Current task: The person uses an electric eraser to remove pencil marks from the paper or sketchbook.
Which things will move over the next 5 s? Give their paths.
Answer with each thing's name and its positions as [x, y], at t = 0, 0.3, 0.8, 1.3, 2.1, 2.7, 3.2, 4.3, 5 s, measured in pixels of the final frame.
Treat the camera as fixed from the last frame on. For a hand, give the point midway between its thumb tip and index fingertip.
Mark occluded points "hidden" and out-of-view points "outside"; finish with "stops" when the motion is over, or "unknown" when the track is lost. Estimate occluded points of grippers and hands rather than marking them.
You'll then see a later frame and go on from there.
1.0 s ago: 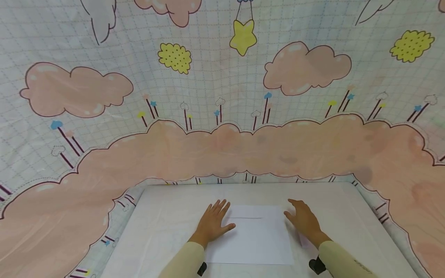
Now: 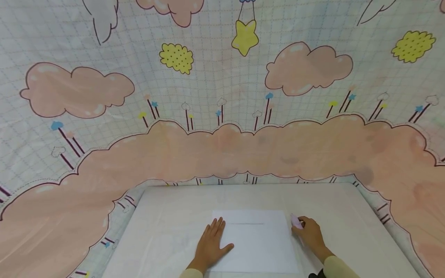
lilac electric eraser: [298, 225] [292, 224] [282, 229] [278, 232] stops
right hand: [290, 225] [285, 225] [274, 225] [271, 229] stops

